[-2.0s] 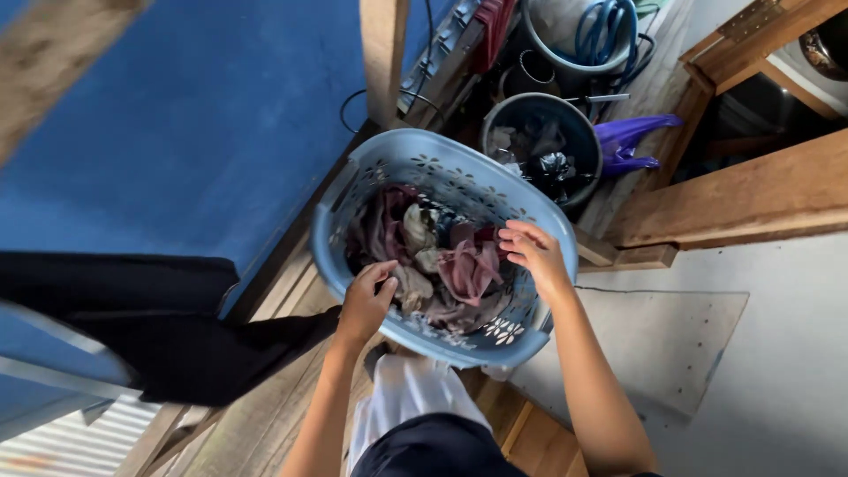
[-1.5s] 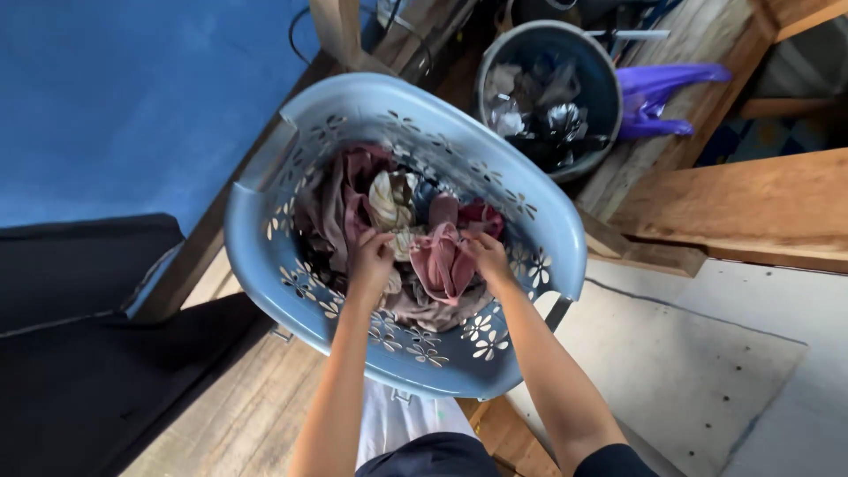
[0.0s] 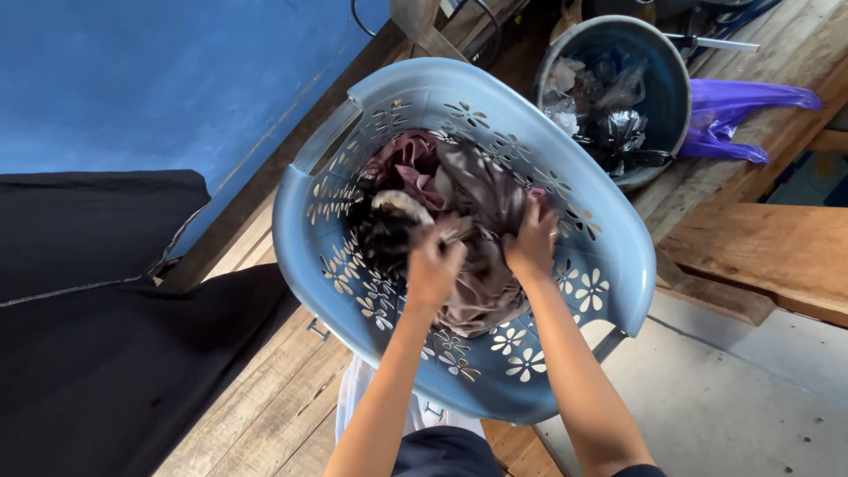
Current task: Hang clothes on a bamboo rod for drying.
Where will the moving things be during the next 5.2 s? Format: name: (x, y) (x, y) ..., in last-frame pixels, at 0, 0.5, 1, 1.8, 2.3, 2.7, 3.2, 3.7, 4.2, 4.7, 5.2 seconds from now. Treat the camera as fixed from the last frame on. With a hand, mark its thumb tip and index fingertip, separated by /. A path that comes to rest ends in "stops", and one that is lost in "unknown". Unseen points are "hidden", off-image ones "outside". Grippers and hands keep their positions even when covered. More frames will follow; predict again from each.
pink garment: hidden hidden (419, 211) (432, 275) (482, 292) (399, 266) (354, 226) (370, 203) hidden hidden hidden
dark mauve garment: (404, 162) (404, 162) (404, 162) (405, 207) (414, 197) (381, 197) (357, 241) stops
grey-brown garment: (484, 196) (504, 240) (504, 240) (504, 240) (504, 240) (504, 240) (438, 173) (430, 160) hidden hidden hidden
cream cloth: (404, 207) (447, 213) (468, 216) (468, 216) (468, 216) (468, 216) hidden hidden hidden hidden hidden
grey garment: hidden hidden hidden hidden hidden hidden (513, 266) (515, 237) (457, 168) (474, 191) (474, 191)
left hand: (465, 254)/(463, 229) (418, 219)/(423, 199) (458, 256)/(453, 244) (422, 230)/(381, 214) (458, 253)/(464, 238) (367, 236)/(360, 204) (408, 219)/(404, 179) (427, 247)/(431, 206) (432, 245)/(400, 169) (392, 202)/(391, 169) (399, 202)/(400, 181)
right hand: (503, 234)/(524, 197) (474, 244)/(472, 229) (534, 248)/(556, 223) (445, 283)/(449, 278) (509, 271)/(513, 259) (491, 258)/(559, 226) (410, 244)/(423, 211) (500, 228)/(537, 241) (445, 192)/(448, 167) (505, 211)/(502, 208) (478, 228)/(480, 219)

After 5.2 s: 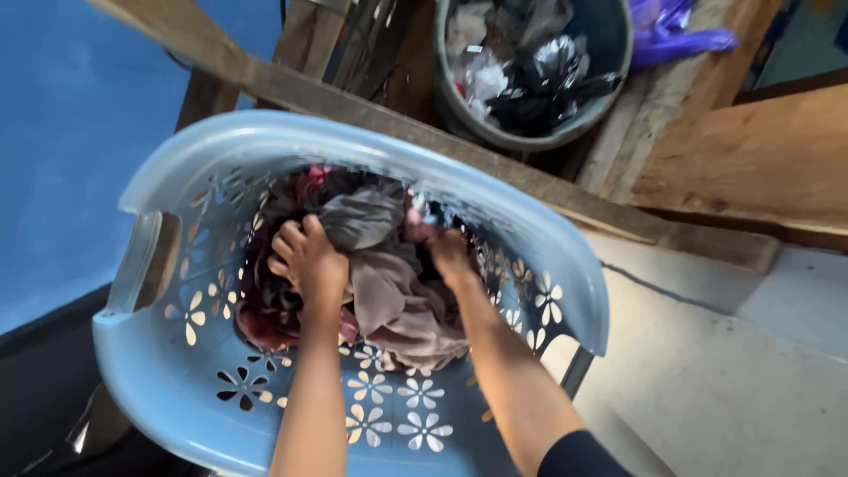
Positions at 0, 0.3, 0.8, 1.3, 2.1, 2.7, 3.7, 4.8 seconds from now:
black T-shirt with neck print: hidden hidden hidden (426, 266) (354, 295) (249, 297) (272, 403) outside
dusty beige garment: (401, 307) (401, 307) (401, 307) (401, 307) (386, 361) (419, 379) (419, 379) hidden
light blue garment: hidden hidden (450, 226) (424, 225) (323, 220) hidden hidden hidden
left hand: (324, 245)/(314, 223) (341, 249)/(318, 216) (353, 251)/(325, 216) (347, 254)/(315, 224) (344, 340)/(312, 292) (253, 353)/(257, 295) (81, 453)/(63, 448) outside
right hand: (429, 238)/(430, 228) (417, 252)/(420, 244) (420, 264)/(438, 235) (427, 250)/(429, 250) (396, 261)/(378, 202) (401, 277)/(400, 232) (438, 266)/(404, 236) outside

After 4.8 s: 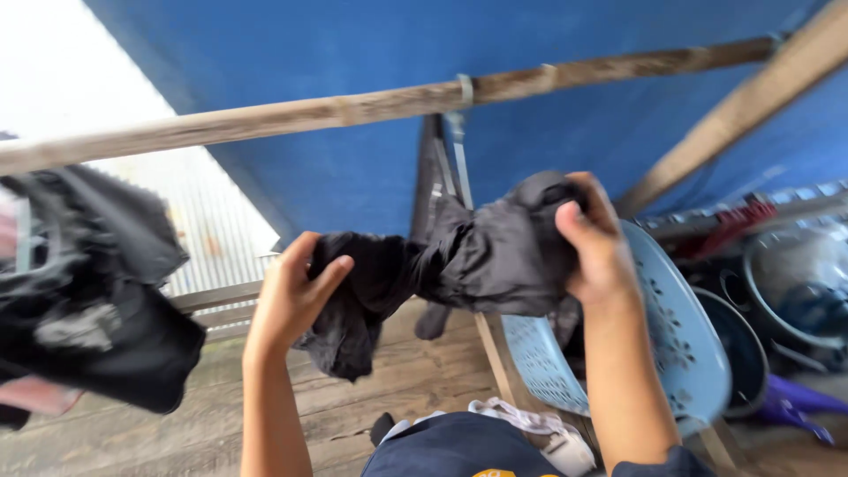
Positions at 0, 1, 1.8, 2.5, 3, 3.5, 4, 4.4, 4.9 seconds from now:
black T-shirt with neck print: (431, 265) (189, 380) (30, 463) outside outside outside outside outside outside
left hand: (348, 257)/(331, 254) (132, 383)/(141, 364) outside outside outside outside outside outside outside
right hand: (569, 207)/(558, 187) (161, 310)/(172, 297) (1, 314)/outside outside outside outside outside outside outside

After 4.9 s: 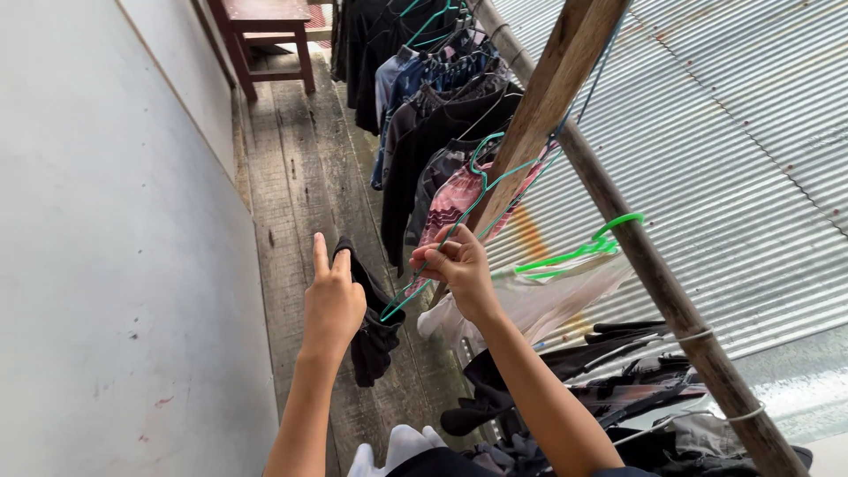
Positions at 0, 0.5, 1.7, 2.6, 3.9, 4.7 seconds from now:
black T-shirt with neck print: (372, 325) (313, 421) outside outside outside outside
teal wire hanger: (477, 205) (426, 311) outside outside outside outside
left hand: (345, 284)/(340, 250) (309, 344)/(301, 312) outside outside outside outside
right hand: (431, 248)/(438, 239) (335, 317)/(350, 314) outside outside outside outside

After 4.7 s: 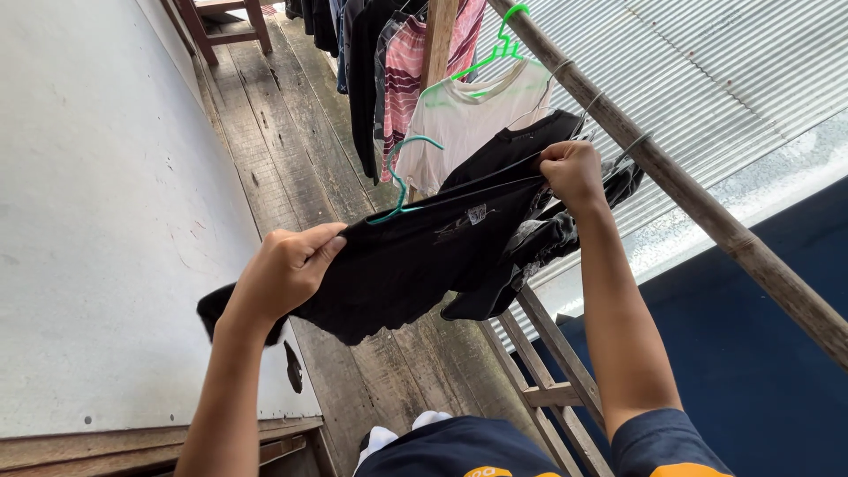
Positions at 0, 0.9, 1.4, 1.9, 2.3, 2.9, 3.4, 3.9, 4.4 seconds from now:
black T-shirt with neck print: (417, 262) (401, 283) (417, 271) (418, 279) (413, 282) (397, 275) (413, 267) (442, 291) (483, 307)
teal wire hanger: (401, 212) (439, 178) (480, 169) (456, 173) (403, 177) (380, 188) (366, 177) (409, 190) (470, 237)
left hand: (345, 242)/(352, 232) (331, 215)/(316, 217) (289, 206)/(298, 206) (326, 201)/(323, 183) (346, 207)/(348, 214) (337, 223)/(339, 220) (315, 212)/(316, 216) (351, 225)/(353, 234) (423, 275)/(417, 277)
right hand: (544, 167)/(532, 162) (464, 176)/(491, 191) (501, 169)/(524, 190) (480, 178)/(501, 191) (502, 175)/(504, 147) (508, 182)/(508, 187) (557, 213)/(564, 209) (497, 316)/(495, 274) (517, 310)/(518, 301)

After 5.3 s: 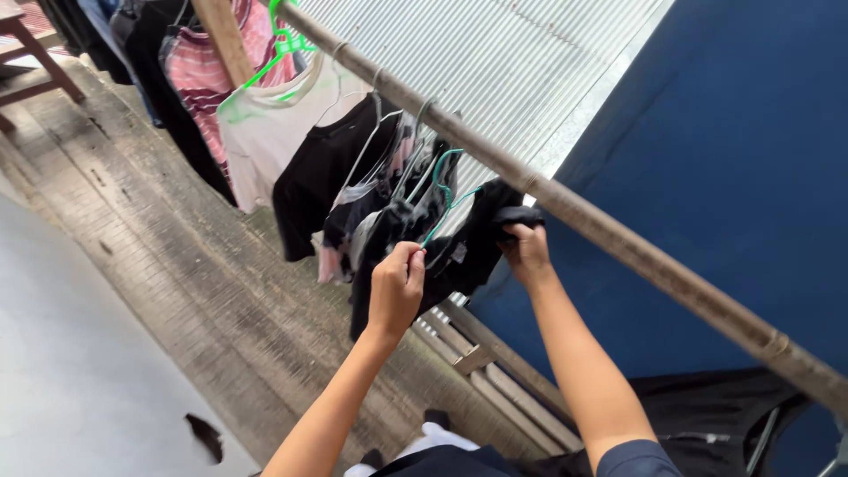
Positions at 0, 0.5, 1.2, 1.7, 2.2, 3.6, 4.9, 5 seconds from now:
black T-shirt with neck print: (464, 254) (480, 235) (470, 254) (457, 282) (425, 251) (430, 240) (377, 222) (377, 222)
teal wire hanger: (447, 212) (469, 179) (489, 192) (487, 205) (464, 195) (472, 191) (427, 153) (427, 153)
black and grey patterned garment on pale green hanger: (398, 232) (398, 232) (398, 232) (435, 231) (401, 211) (413, 195) (363, 161) (363, 161)
left hand: (421, 252)/(422, 254) (445, 217)/(446, 218) (464, 226)/(462, 225) (415, 242)/(416, 235) (384, 214)/(384, 208) (419, 177)/(418, 177) (374, 156)/(376, 149) (359, 149)/(361, 142)
right hand: (507, 225)/(509, 214) (491, 227)/(488, 227) (484, 235)/(477, 216) (462, 229)/(476, 219) (437, 212)/(449, 216) (463, 205)/(460, 208) (404, 180)/(408, 170) (383, 171)/(386, 161)

